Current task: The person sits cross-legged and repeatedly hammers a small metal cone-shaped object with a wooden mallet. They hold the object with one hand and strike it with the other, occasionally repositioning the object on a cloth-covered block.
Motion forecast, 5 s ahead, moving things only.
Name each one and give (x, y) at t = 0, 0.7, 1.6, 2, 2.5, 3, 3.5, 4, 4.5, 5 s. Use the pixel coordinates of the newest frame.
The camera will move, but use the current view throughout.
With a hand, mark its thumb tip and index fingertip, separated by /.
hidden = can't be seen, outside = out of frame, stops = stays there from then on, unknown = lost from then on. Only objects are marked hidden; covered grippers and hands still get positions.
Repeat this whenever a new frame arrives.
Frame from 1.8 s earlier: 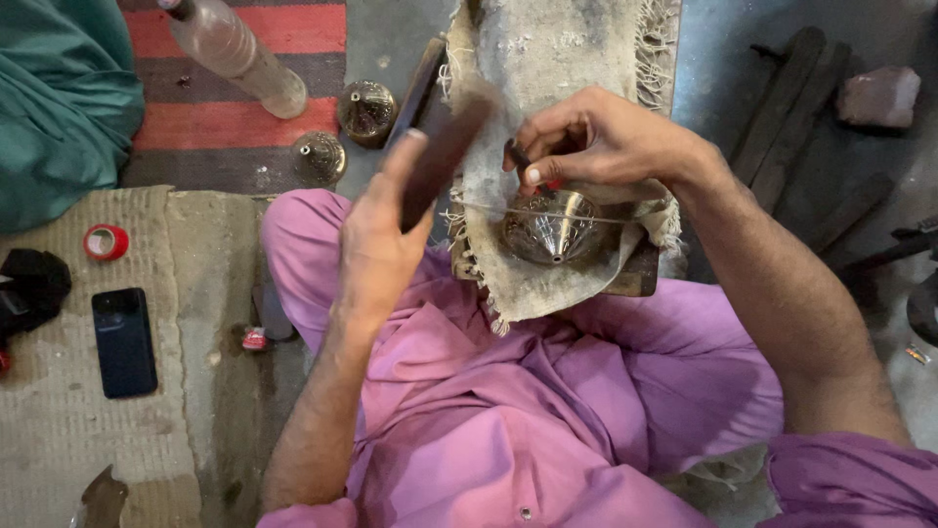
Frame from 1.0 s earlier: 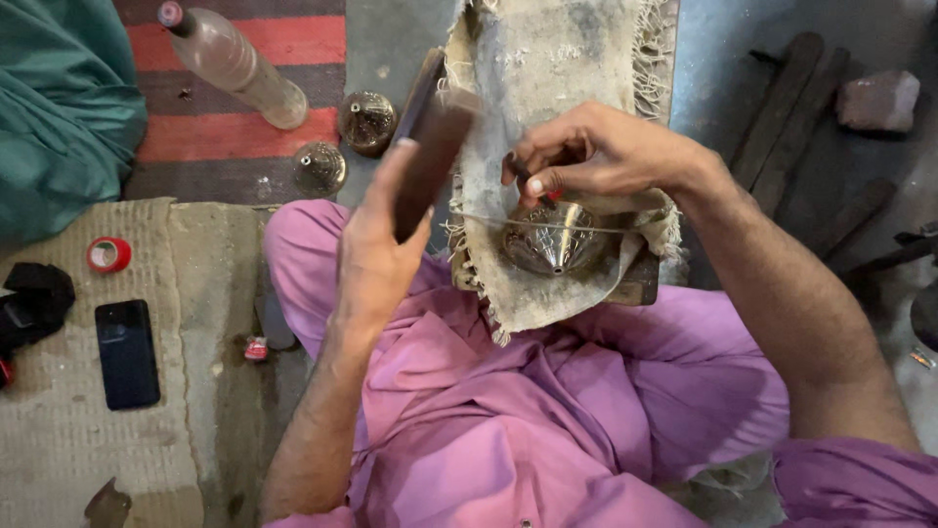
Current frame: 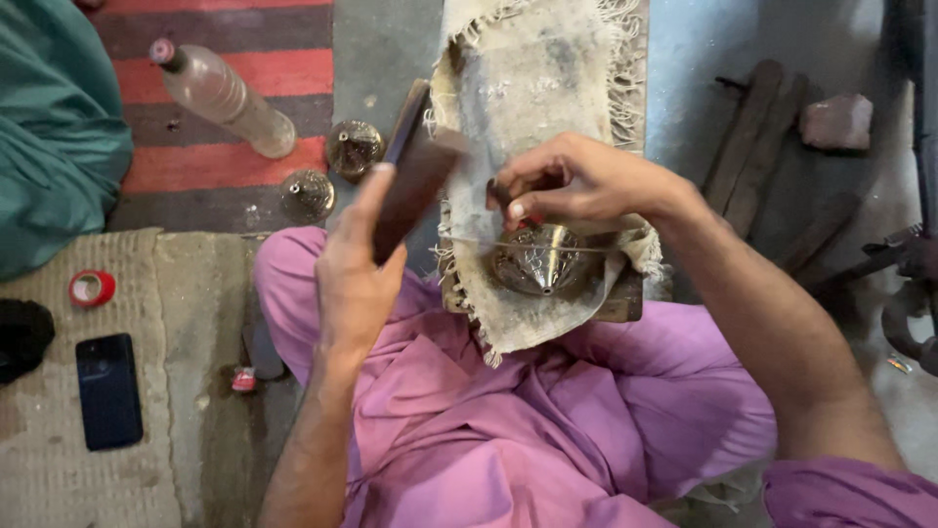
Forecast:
dark wooden mallet stick: (406, 202) (322, 272) (391, 249) (427, 222) (438, 188) (437, 200) (443, 182) (430, 199) (438, 179) (437, 176)
small metal chisel punch: (509, 207) (594, 183) (554, 191) (541, 194) (540, 196) (544, 203) (545, 199) (546, 203) (546, 200) (546, 193)
left hand: (407, 242)/(384, 167) (375, 285)/(337, 263) (418, 288)/(393, 248) (430, 276)/(404, 212) (434, 235)/(415, 160) (425, 234)/(443, 155) (438, 220)/(432, 135) (417, 230)/(436, 153) (434, 216)/(423, 131) (437, 217)/(425, 134)
right hand: (513, 219)/(502, 209) (593, 193)/(587, 178) (557, 204)/(549, 188) (540, 207)/(536, 194) (537, 207)/(529, 192) (540, 210)/(534, 196) (544, 210)/(534, 195) (546, 210)/(538, 201) (546, 206)/(553, 207) (543, 197)/(546, 197)

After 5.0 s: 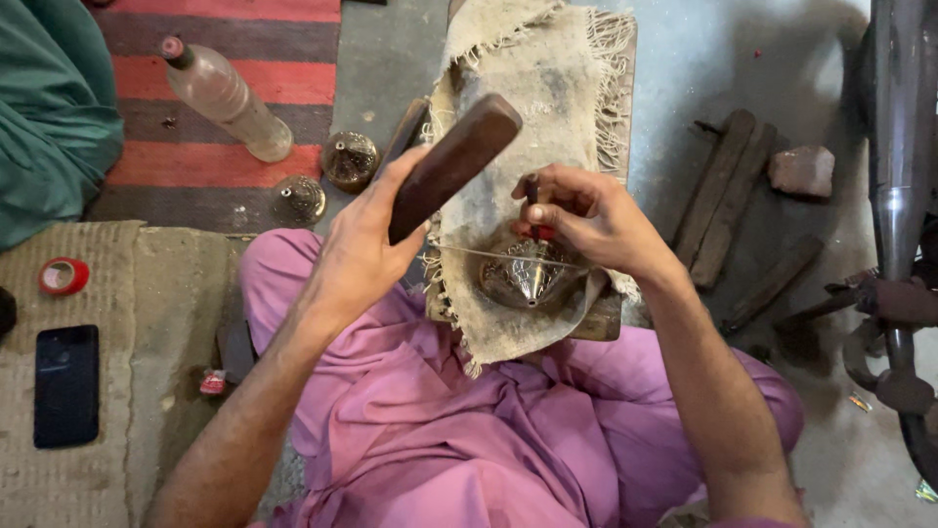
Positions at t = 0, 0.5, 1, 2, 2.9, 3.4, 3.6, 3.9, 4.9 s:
dark wooden mallet stick: (431, 182) (413, 205) (382, 209) (377, 252) (401, 225) (397, 199) (388, 193) (401, 178) (407, 185)
small metal chisel punch: (533, 210) (525, 219) (629, 163) (606, 304) (518, 228) stops
left hand: (427, 224)/(422, 142) (396, 232)/(421, 159) (386, 250)/(373, 179) (560, 302)/(533, 230) (408, 279)/(394, 222) (384, 220)/(416, 161) (376, 208)/(413, 148) (387, 216)/(384, 141) (389, 199)/(429, 143)
right hand: (530, 213)/(533, 214) (522, 225)/(518, 221) (622, 169)/(622, 157) (602, 310)/(602, 291) (514, 234)/(518, 214) stops

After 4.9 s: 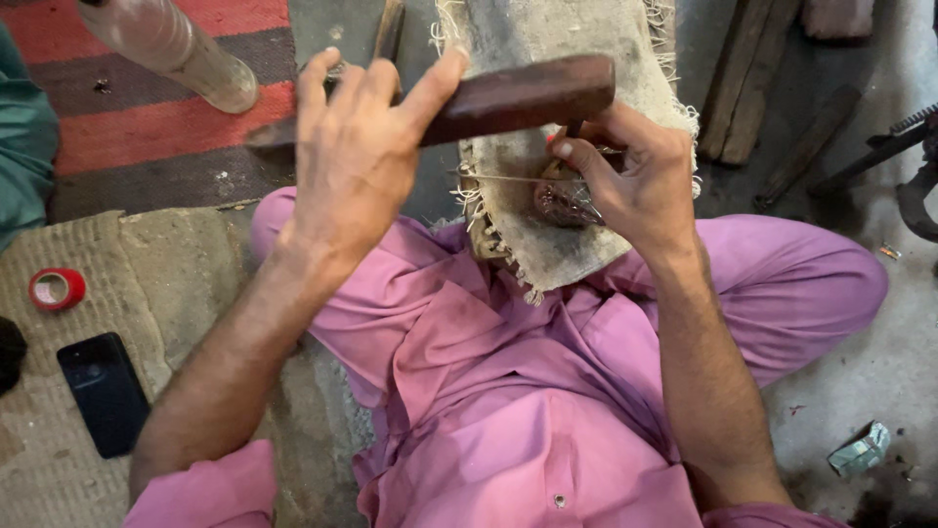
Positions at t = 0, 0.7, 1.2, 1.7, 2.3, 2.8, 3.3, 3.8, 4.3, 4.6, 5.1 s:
dark wooden mallet stick: (444, 109) (455, 80) (447, 93) (460, 75) (435, 93) (471, 67) (447, 88) (466, 72) (455, 48) (466, 55) (396, 79)
small metal chisel punch: (566, 142) (569, 137) (582, 122) (569, 129) (573, 132) (576, 127) (576, 129) (577, 125) (592, 113) stops
left hand: (413, 131)/(460, 47) (402, 105)/(453, 31) (429, 144)/(425, 65) (395, 104)/(456, 21) (425, 133)/(459, 29) (431, 119)/(461, 31) (427, 103)/(474, 30) (431, 106)/(460, 9) (441, 110)/(437, 18) (452, 108)/(452, 15) (406, 85)/(451, 24)
right hand: (565, 141)/(566, 115) (563, 146)/(562, 121) (571, 136)/(571, 108) (563, 142)/(563, 111) (564, 139)/(569, 111) (568, 138)/(570, 115) (569, 137)/(569, 115) (566, 139)/(565, 115) (582, 119)/(579, 99) stops

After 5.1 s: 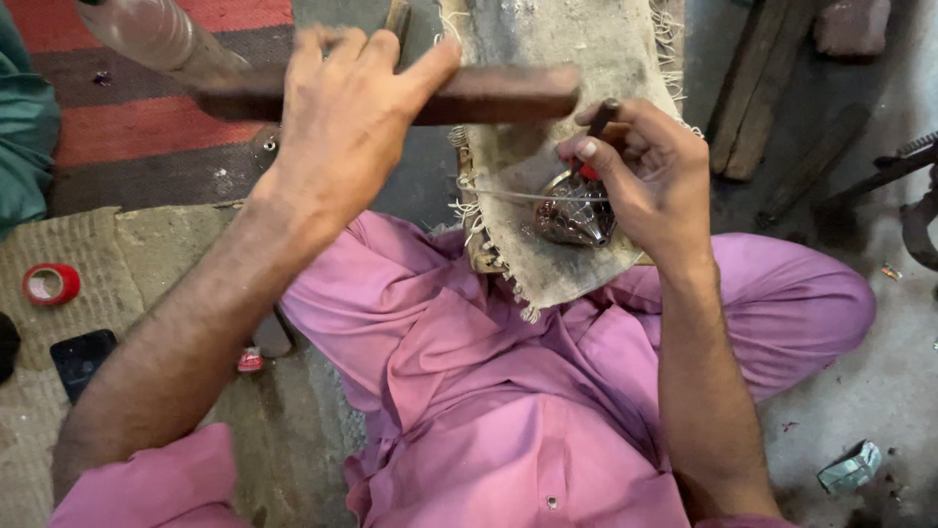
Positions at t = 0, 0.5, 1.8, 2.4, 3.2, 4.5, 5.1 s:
dark wooden mallet stick: (396, 95) (476, 78) (440, 70) (486, 82) (455, 79) (460, 59) (451, 77)
small metal chisel punch: (594, 135) (587, 140) (607, 140) (599, 151) (594, 151) (596, 147) (669, 118)
left hand: (407, 98)/(454, 41) (435, 119)/(481, 22) (414, 104)/(448, 22) (459, 99)/(519, 13) (444, 95)/(522, 18) (460, 74)/(515, 2) (419, 126)/(443, 33)
right hand: (580, 140)/(582, 124) (576, 150)/(582, 123) (594, 144)/(594, 123) (587, 157)/(596, 139) (590, 149)/(599, 130) (586, 151)/(591, 130) (656, 123)/(655, 108)

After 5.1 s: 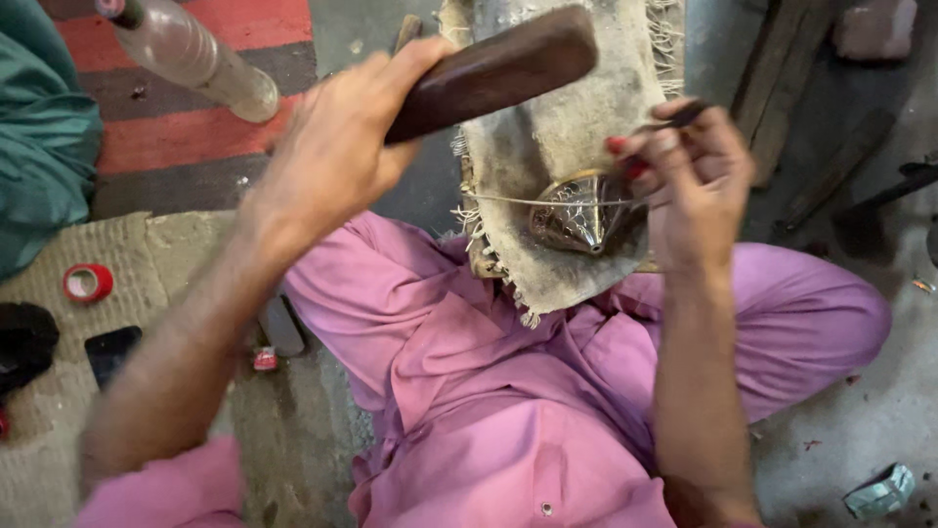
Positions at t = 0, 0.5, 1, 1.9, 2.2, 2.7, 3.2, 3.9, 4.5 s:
dark wooden mallet stick: (447, 88) (379, 220) (414, 202) (430, 172) (436, 179) (430, 168) (431, 174) (421, 147) (403, 177)
small metal chisel punch: (664, 125) (538, 150) (536, 150) (543, 152) (547, 155) (548, 153) (552, 157) (556, 146) (642, 54)
left hand: (418, 134)/(438, 46) (413, 250)/(381, 230) (443, 244)/(409, 212) (435, 212)/(405, 136) (430, 215)/(412, 139) (436, 201)/(410, 126) (430, 207)/(414, 125) (446, 197)/(394, 119) (413, 222)/(384, 150)
right hand: (651, 130)/(650, 116) (546, 171)/(531, 146) (543, 173)/(527, 148) (548, 169)/(535, 149) (550, 168)/(533, 152) (552, 168)/(537, 153) (554, 167)/(535, 152) (553, 153)/(564, 153) (638, 60)/(628, 49)

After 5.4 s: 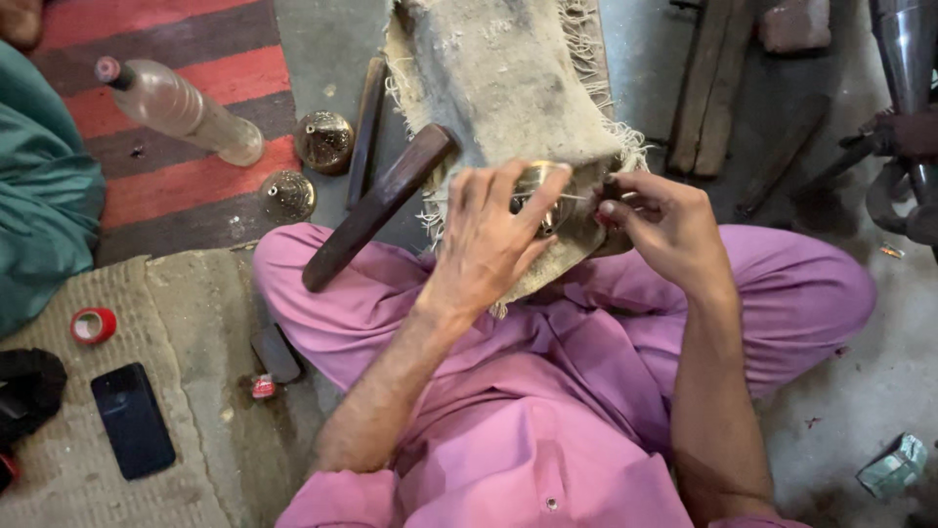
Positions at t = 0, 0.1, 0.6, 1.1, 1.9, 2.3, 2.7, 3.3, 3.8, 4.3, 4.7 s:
dark wooden mallet stick: (378, 208) (378, 208) (378, 208) (378, 208) (486, 154) (446, 206) (400, 198) (383, 209) (383, 189) (361, 194) (380, 184)
small metal chisel punch: (610, 195) (613, 204) (648, 173) (524, 159) (611, 131) (588, 127) (517, 160) (499, 170) stops
left hand: (547, 243)/(562, 172) (563, 236)/(547, 173) (512, 241)/(477, 193) (462, 229)/(430, 189) (487, 211)/(455, 179) (476, 256)/(452, 237) (446, 249)/(423, 219) (390, 250)/(356, 206) (377, 236)/(354, 161) (378, 217)/(335, 163) (387, 225)/(360, 162)
right hand: (613, 209)/(608, 184) (619, 215)/(614, 191) (641, 173)/(645, 162) (518, 170)/(516, 150) (598, 128)/(617, 116) (576, 124)/(594, 109) (512, 168)/(511, 147) (492, 178)/(495, 153) (492, 175)/(493, 153) (497, 175)/(497, 156) (509, 167)/(496, 154)

